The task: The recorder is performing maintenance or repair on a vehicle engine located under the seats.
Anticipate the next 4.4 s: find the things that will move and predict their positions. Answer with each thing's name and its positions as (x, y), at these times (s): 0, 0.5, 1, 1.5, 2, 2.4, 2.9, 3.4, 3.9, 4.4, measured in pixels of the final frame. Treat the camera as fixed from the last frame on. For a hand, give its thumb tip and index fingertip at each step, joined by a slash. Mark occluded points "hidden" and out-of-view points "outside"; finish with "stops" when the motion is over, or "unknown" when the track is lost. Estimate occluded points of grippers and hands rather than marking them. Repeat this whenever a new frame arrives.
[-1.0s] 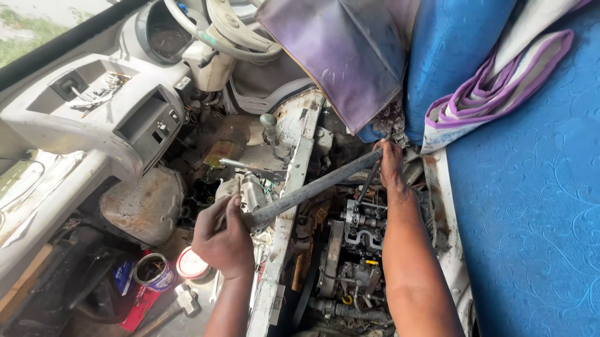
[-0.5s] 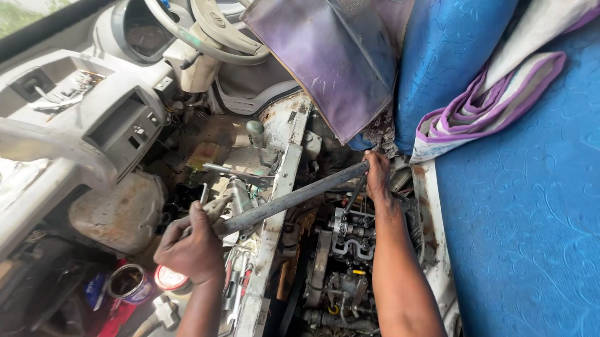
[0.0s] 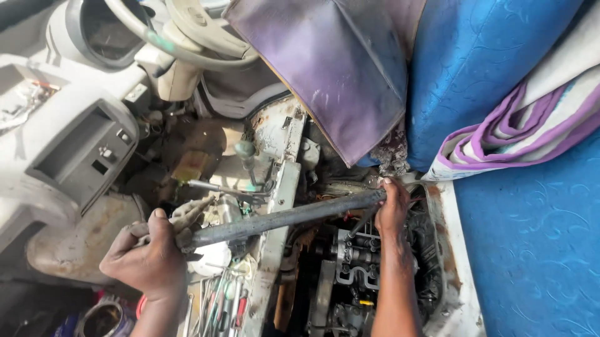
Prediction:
long grey metal pipe: (285, 219) (285, 190) (293, 256) (296, 304) (308, 308) (288, 287) (277, 257) (283, 209) (304, 179) (303, 189)
dirty grey rag: (187, 221) (188, 175) (170, 278) outside outside outside (158, 269) (189, 175) (231, 126) (229, 137)
dark L-shaped socket wrench: (365, 218) (365, 216) (394, 231) (387, 256) (378, 255) (370, 254) (367, 254) (367, 256) (368, 245) (373, 259)
left hand: (155, 208)/(162, 227) (165, 158)/(167, 178) (138, 280)/(149, 289) outside unknown
right hand: (392, 179)/(384, 182) (394, 183)/(383, 188) (418, 202)/(404, 211) (407, 230)/(395, 236) (392, 225)/(382, 233) (390, 218)/(380, 225) (387, 219)/(380, 228) (396, 227)/(387, 233) (400, 229)/(388, 231) (399, 231)/(393, 234)

